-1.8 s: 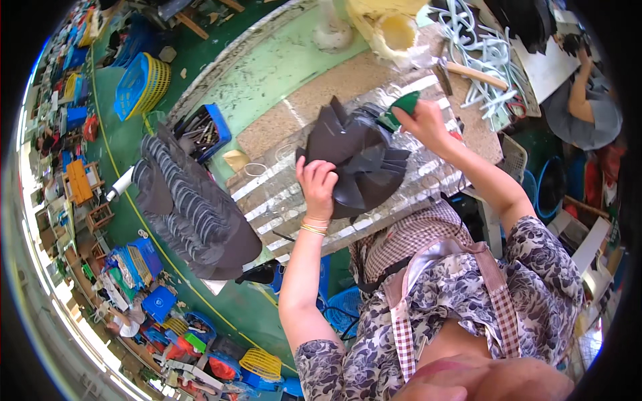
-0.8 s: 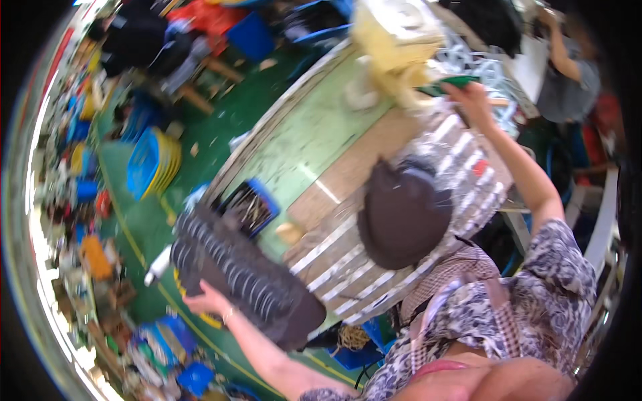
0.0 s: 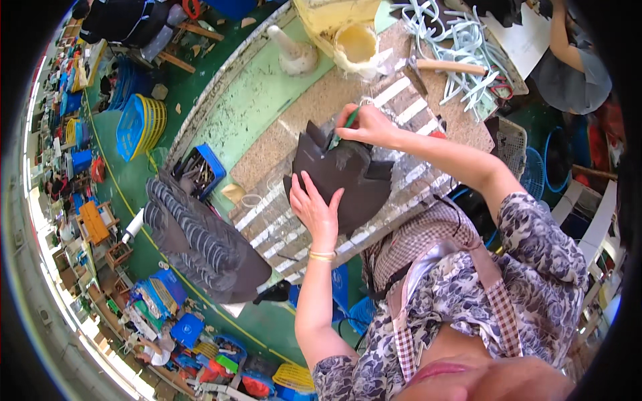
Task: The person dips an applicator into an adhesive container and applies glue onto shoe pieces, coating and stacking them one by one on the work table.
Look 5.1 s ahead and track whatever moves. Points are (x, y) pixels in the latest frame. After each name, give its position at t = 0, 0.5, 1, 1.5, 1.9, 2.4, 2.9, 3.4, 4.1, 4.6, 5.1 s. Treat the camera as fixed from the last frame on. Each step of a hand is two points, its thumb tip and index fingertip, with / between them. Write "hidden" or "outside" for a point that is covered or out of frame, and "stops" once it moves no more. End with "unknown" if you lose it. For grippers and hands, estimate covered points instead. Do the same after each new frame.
green glue applicator: (344, 126) (380, 158) (394, 194) (350, 152) (398, 140) (381, 141) (366, 162) (363, 61) (344, 141) (364, 146) (313, 156)
dark brown shoe piece: (341, 180) (341, 180) (341, 180) (341, 180) (342, 187) (352, 203) (178, 265) (161, 243) (177, 249) stops
left hand: (338, 193)/(304, 174) (325, 201)/(295, 180) (321, 193)/(294, 177) (327, 191)/(299, 173) (325, 188)/(299, 175) (326, 208)/(323, 207) (186, 274)/(178, 274) (171, 249)/(156, 266) (331, 199)/(298, 181) stops
right hand: (346, 137)/(349, 131) (378, 162)/(376, 156) (384, 204)/(383, 194) (346, 144)/(353, 146) (389, 142)/(386, 141) (376, 147)/(379, 148) (363, 164)/(365, 163) (360, 66)/(363, 61) (340, 143)/(345, 139) (356, 159)/(356, 153) (313, 163)/(314, 156)

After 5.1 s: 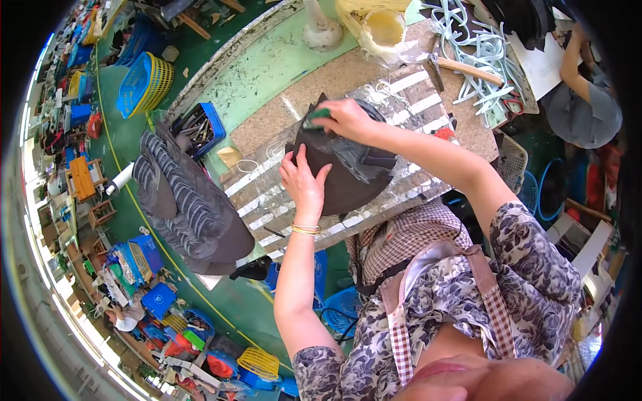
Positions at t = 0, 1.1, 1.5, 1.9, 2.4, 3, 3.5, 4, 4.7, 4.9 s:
green glue applicator: (318, 118) (388, 119) (372, 139) (411, 61) (392, 41) (388, 147) (384, 181) (367, 126) (359, 128) (391, 106)
dark brown shoe piece: (343, 162) (345, 183) (179, 209) (154, 197) (156, 203) (156, 203) (156, 203) (156, 203) (156, 203) hidden
dark brown shoe piece: hidden (341, 164) (341, 164) (341, 164) (341, 164) (341, 164) (341, 164) (341, 164) (271, 186) (172, 217)
left hand: (326, 168)/(301, 146) (319, 182)/(317, 184) (171, 231)/(160, 233) (158, 205)/(138, 222) (325, 168)/(290, 146) (333, 174)/(300, 154) (319, 176)/(292, 158) (328, 173)/(300, 156) (243, 205)/(233, 203) (164, 229)/(156, 227)
right hand: (317, 125)/(320, 119) (378, 122)/(382, 126) (367, 138)/(371, 140) (399, 62)/(401, 63) (391, 36)/(390, 41) (381, 144)/(384, 142) (374, 181)/(377, 175) (361, 125)/(361, 125) (358, 124)/(360, 125) (393, 104)/(393, 103)

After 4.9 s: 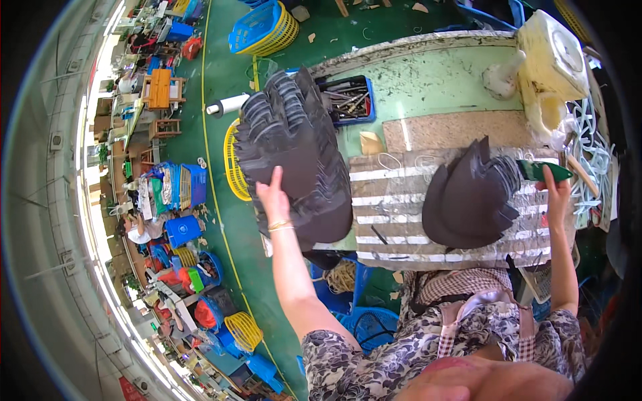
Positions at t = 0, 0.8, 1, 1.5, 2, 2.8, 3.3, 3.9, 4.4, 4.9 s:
green glue applicator: (544, 171) (545, 134) (514, 154) (524, 174) (539, 192) (510, 151) (533, 163) (511, 181) (545, 133) (551, 128)
dark brown shoe piece: (281, 160) (262, 141) (262, 141) (262, 141) (262, 141) (262, 141) (262, 141) (262, 141) hidden hidden
dark brown shoe piece: (467, 200) (467, 200) (467, 200) (467, 200) (467, 200) (467, 200) (473, 208) (375, 178) (261, 144) (282, 138)
left hand: (284, 167)/(269, 161) (478, 187)/(464, 156) (482, 192)/(470, 160) (481, 194)/(468, 163) (471, 186)/(466, 156) (475, 188)/(469, 154) (478, 195)/(479, 195) (372, 187)/(357, 179) (257, 172)/(230, 176) (478, 180)/(465, 151)
right hand: (547, 171)/(544, 169) (547, 131)/(541, 133) (509, 157)/(510, 155) (520, 182)/(520, 179) (532, 193)/(535, 187) (504, 159)/(504, 154) (529, 165)/(528, 170) (510, 181)/(510, 181) (541, 133)/(541, 136) (554, 125)/(548, 126)

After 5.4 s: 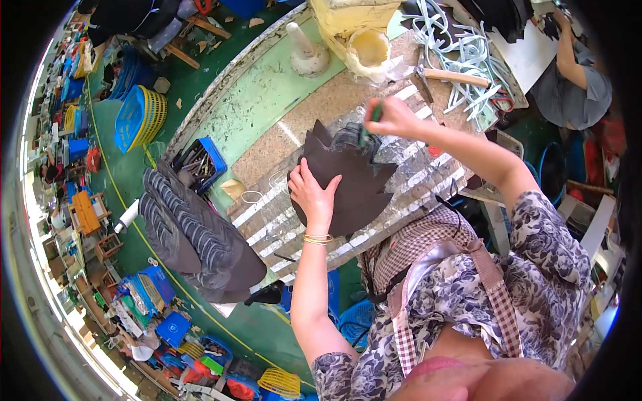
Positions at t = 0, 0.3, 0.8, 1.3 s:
left hand: (334, 173)/(304, 157) (307, 144)/(303, 140) (306, 135)/(304, 134) (306, 139)/(304, 137)

